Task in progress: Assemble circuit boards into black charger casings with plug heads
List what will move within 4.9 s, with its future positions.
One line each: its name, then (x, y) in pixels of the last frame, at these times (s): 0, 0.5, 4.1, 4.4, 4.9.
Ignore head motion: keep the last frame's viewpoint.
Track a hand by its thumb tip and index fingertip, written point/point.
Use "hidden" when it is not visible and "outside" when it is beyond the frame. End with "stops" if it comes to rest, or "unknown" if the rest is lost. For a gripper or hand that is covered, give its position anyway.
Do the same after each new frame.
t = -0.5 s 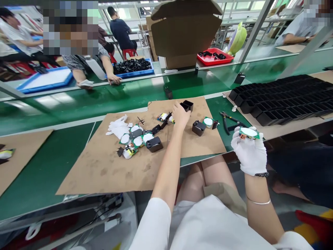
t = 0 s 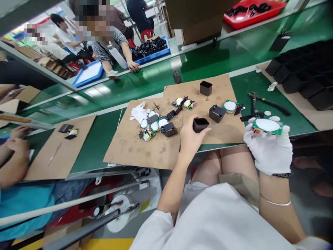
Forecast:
black charger casing: (200, 125) (202, 134) (203, 140) (205, 135) (205, 136)
green circuit board with plug head: (267, 126) (226, 132) (215, 143) (212, 134) (210, 134)
left hand: (209, 125)/(200, 115) (210, 146)/(195, 120) (208, 147)/(212, 130) (211, 143)/(210, 127) (212, 144)/(209, 128)
right hand: (275, 121)/(278, 118) (227, 138)/(235, 128) (214, 150)/(218, 148) (216, 139)/(215, 141) (213, 138)/(216, 141)

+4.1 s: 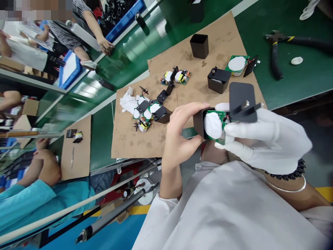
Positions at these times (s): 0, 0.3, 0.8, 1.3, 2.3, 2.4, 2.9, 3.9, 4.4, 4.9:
black charger casing: (200, 123) (206, 114) (205, 115) (207, 113) (205, 125) (204, 121) (210, 110) (212, 102) (207, 106) (206, 105)
green circuit board with plug head: (216, 126) (214, 111) (211, 112) (212, 111) (218, 126) (217, 121) hidden hidden hidden hidden
left hand: (209, 130)/(211, 107) (215, 122)/(211, 102) (216, 123)/(211, 104) (213, 124)/(210, 104) (219, 136)/(214, 112) (217, 130)/(212, 110) (220, 114)/(210, 100) (197, 117)/(196, 112) (203, 104)/(206, 95) (201, 108)/(201, 95)
right hand: (217, 134)/(221, 133) (219, 118)/(217, 120) (216, 117)/(220, 120) (212, 117)/(210, 120) (224, 114)/(219, 105) (224, 113)/(217, 104) (219, 108)/(219, 103) (215, 109)/(215, 104) (210, 114)/(207, 97) (209, 109)/(204, 104)

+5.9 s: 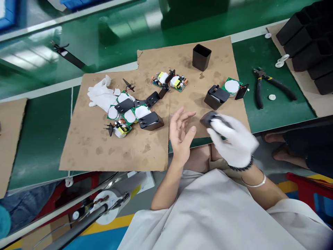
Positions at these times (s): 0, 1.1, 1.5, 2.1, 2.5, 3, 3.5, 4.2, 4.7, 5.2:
black charger casing: (210, 120) (196, 141) (193, 131) outside outside stops
black charger casing: (201, 57) (201, 57) (201, 57) (201, 57) (201, 57) (190, 129) (190, 127) (187, 142) (185, 160) (180, 166)
green circuit board with plug head: (178, 83) (178, 83) (178, 83) (178, 83) (178, 83) (178, 83) (184, 82) (235, 141) (215, 149) (200, 167)
left hand: (195, 128)/(184, 109) (197, 135)/(194, 116) (195, 134)/(193, 116) (204, 128)/(208, 125) (206, 128)/(208, 123) (203, 135)/(186, 116) (203, 133)/(189, 116) (207, 148)/(185, 125) (202, 162)/(179, 138) (198, 164)/(185, 141)
right hand: (210, 128)/(204, 119) (208, 122)/(197, 125) (211, 114)/(199, 119) (205, 26)/(216, 10) (201, 58)/(195, 45) (191, 117)/(178, 122) (172, 80)/(176, 79) (240, 125)/(222, 121) (199, 200)/(189, 161) (195, 180)/(201, 169)

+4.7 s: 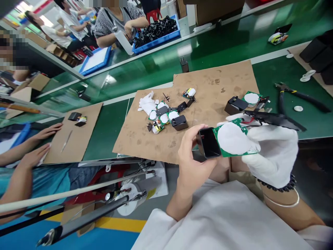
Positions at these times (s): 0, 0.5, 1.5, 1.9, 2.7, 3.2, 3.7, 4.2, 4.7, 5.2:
black charger casing: (208, 142) (205, 145) (211, 145) (210, 142) (207, 129) (210, 127) (212, 128) (211, 146) stops
green circuit board with plug head: (233, 138) (220, 145) (217, 143) (216, 143) (208, 128) (213, 129) (215, 130) (215, 147) (220, 149) (220, 148)
green circuit board with plug head: (278, 38) (278, 38) (278, 38) (278, 38) (278, 38) (210, 55) (211, 91) (219, 96) stops
left hand: (221, 150)/(205, 126) (218, 151)/(210, 126) (221, 150)/(217, 129) (220, 147)/(213, 127) (220, 131)/(206, 120) (222, 132)/(208, 119) (223, 134)/(209, 119) (220, 150)/(210, 130) (221, 154)/(217, 134) (216, 154)/(218, 134)
right hand: (218, 175)/(211, 145) (215, 158)/(222, 135) unknown

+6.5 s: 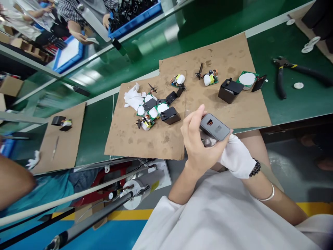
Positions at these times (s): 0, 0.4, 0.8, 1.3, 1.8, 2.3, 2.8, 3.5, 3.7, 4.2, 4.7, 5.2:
black charger casing: (214, 128) (216, 132) (217, 134) (221, 119) (219, 109) (221, 111) (220, 108) (213, 109) (213, 108) (219, 109) stops
left hand: (236, 129)/(206, 106) (239, 139)/(207, 114) (238, 141)/(214, 117) (224, 135)/(196, 111) (194, 124)/(180, 114) (215, 120)/(205, 105) (223, 128)/(218, 106) (224, 118)/(212, 98) (223, 118)/(210, 96) (223, 119)/(217, 99) (223, 117)/(217, 98) (226, 117)/(216, 95)
right hand: (216, 124)/(201, 128) (220, 122)/(212, 121) (219, 123)/(206, 125) (234, 122)/(237, 106) (223, 113)/(216, 110) (221, 116)/(215, 110) (222, 119)/(227, 100) (215, 109)/(215, 105) (217, 107)/(217, 109) (217, 103)/(215, 100) (218, 109)/(214, 99) (219, 106)/(216, 98)

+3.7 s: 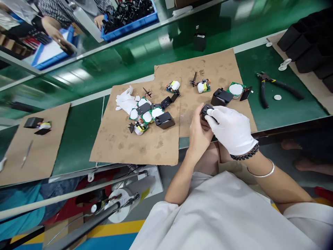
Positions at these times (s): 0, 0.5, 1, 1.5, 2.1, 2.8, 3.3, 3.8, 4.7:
black charger casing: (207, 114) (212, 115) (212, 116) (211, 114) (211, 116) (217, 111) (235, 108) (207, 129) (200, 138)
black and yellow cutting pliers: (270, 84) (270, 84) (270, 84) (270, 84) (270, 84) (270, 84) (270, 84) (270, 84) (285, 71)
left hand: (215, 124)/(204, 103) (215, 125)/(210, 106) (215, 123)/(210, 105) (218, 123)/(209, 102) (218, 121)/(210, 103) (209, 124)/(198, 111) (198, 122)/(193, 117) (215, 135)/(211, 116) (189, 123)/(194, 119)
right hand: (210, 114)/(210, 115) (210, 110)/(208, 107) (211, 116)/(207, 106) (212, 113)/(209, 106) (212, 117)/(208, 112) (221, 107)/(219, 105) (242, 107)/(242, 105) (208, 130)/(205, 127) (267, 96)/(255, 94)

